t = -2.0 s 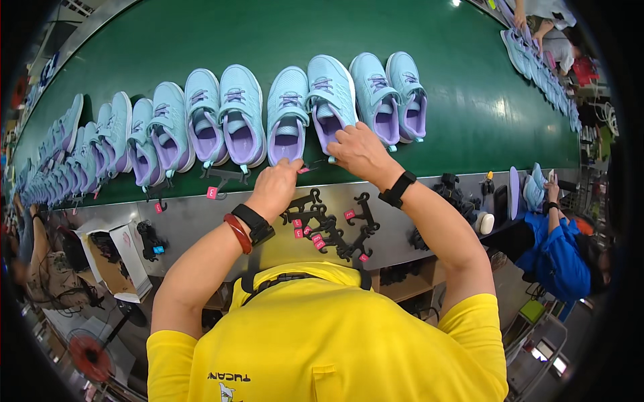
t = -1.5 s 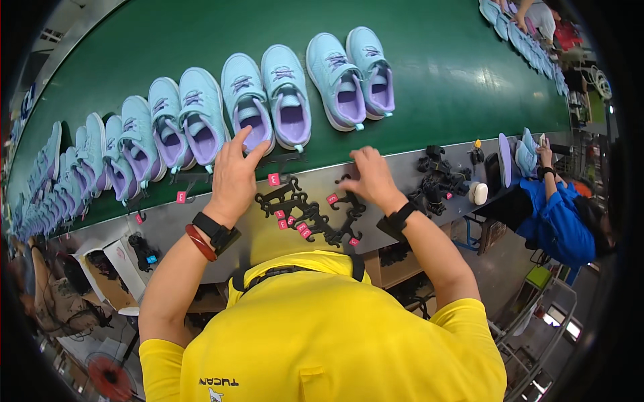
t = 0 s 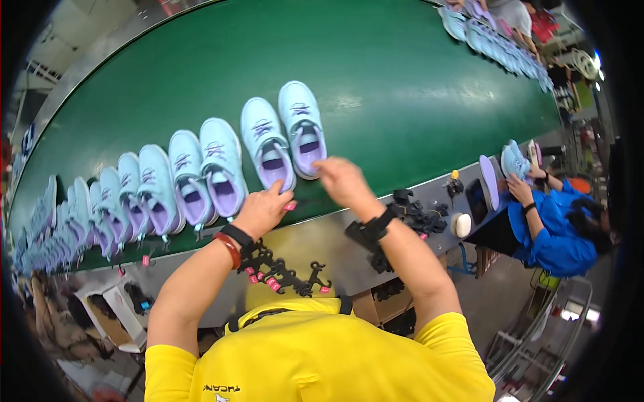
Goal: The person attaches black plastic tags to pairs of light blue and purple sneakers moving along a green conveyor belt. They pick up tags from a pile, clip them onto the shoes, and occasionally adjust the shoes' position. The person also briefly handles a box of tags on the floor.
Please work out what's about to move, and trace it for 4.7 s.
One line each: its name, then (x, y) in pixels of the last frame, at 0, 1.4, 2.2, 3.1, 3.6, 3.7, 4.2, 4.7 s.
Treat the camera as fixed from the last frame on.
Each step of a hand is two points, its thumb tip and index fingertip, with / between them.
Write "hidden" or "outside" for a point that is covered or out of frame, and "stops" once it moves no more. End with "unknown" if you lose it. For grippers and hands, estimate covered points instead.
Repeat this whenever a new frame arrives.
light blue sneaker (left shoe): (268, 145) (260, 148) (238, 145) stops
pair of light blue sneakers: hidden hidden (74, 224) (51, 206) (46, 179) (57, 152) (326, 74) (348, 122)
black hanger tag with pink label: (290, 205) (294, 192) (265, 205) stops
left hand: (285, 207)/(287, 197) (274, 201)/(282, 190) (89, 215)/(85, 198) (60, 224)/(53, 218) (56, 202)/(50, 197) (62, 186)/(56, 179) (314, 118)/(298, 101) (351, 161)/(337, 152)
right hand: (318, 181)/(309, 175) (321, 181)/(318, 177) (336, 157)/(327, 146) (227, 186)/(227, 183) (253, 207)/(248, 203) (252, 220)/(246, 214) (355, 259)/(353, 254) (400, 269)/(399, 266)

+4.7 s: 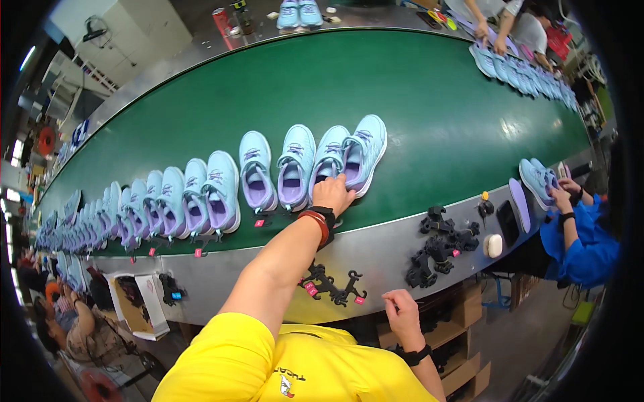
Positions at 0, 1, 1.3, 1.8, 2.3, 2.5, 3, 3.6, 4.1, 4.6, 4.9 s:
pair of light blue sneakers: (349, 157) (334, 158) (285, 154) stops
black hanger tag with pink label: hidden (338, 201) (321, 214) stops
white cardboard box of tags: (138, 304) (138, 304) (138, 304) (138, 304) (140, 304) (141, 303) (177, 345) (231, 388) (234, 388) (233, 379) (233, 379)
bundle of black tags with blue labels: (171, 289) (171, 289) (171, 289) (171, 289) (180, 293) (180, 293) (196, 287) (189, 329) (227, 349) (246, 350) (243, 350)
left hand: (352, 194)/(340, 184) (317, 206)/(319, 196) (263, 276)/(268, 261) (194, 329)/(194, 324) (158, 327)/(163, 324) (165, 320)/(166, 314) (213, 360)/(211, 352) (260, 391)/(262, 388) (261, 389)/(261, 386) (255, 383)/(257, 379) (263, 386)/(265, 382)
right hand: (390, 300)/(389, 297) (356, 196)/(348, 186) (362, 206)/(354, 188) (289, 297)/(283, 295) (184, 276)/(177, 279) (184, 275)/(179, 279) (200, 263)/(192, 267) (200, 310)/(189, 312) (234, 339)/(230, 337) (249, 339)/(249, 339) (249, 342)/(246, 341)

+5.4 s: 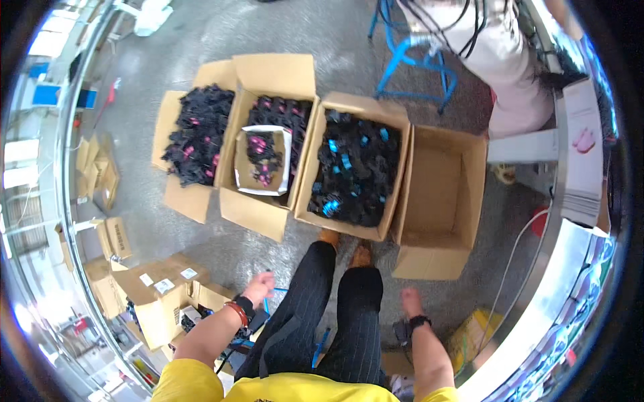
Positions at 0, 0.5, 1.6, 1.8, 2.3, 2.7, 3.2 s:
left hand: (272, 283)/(271, 275) (259, 318)/(263, 315) (370, 333)/(377, 330) (405, 379)/(409, 376) outside outside outside
right hand: (402, 290)/(402, 293) (381, 318)/(381, 315) outside outside outside outside outside

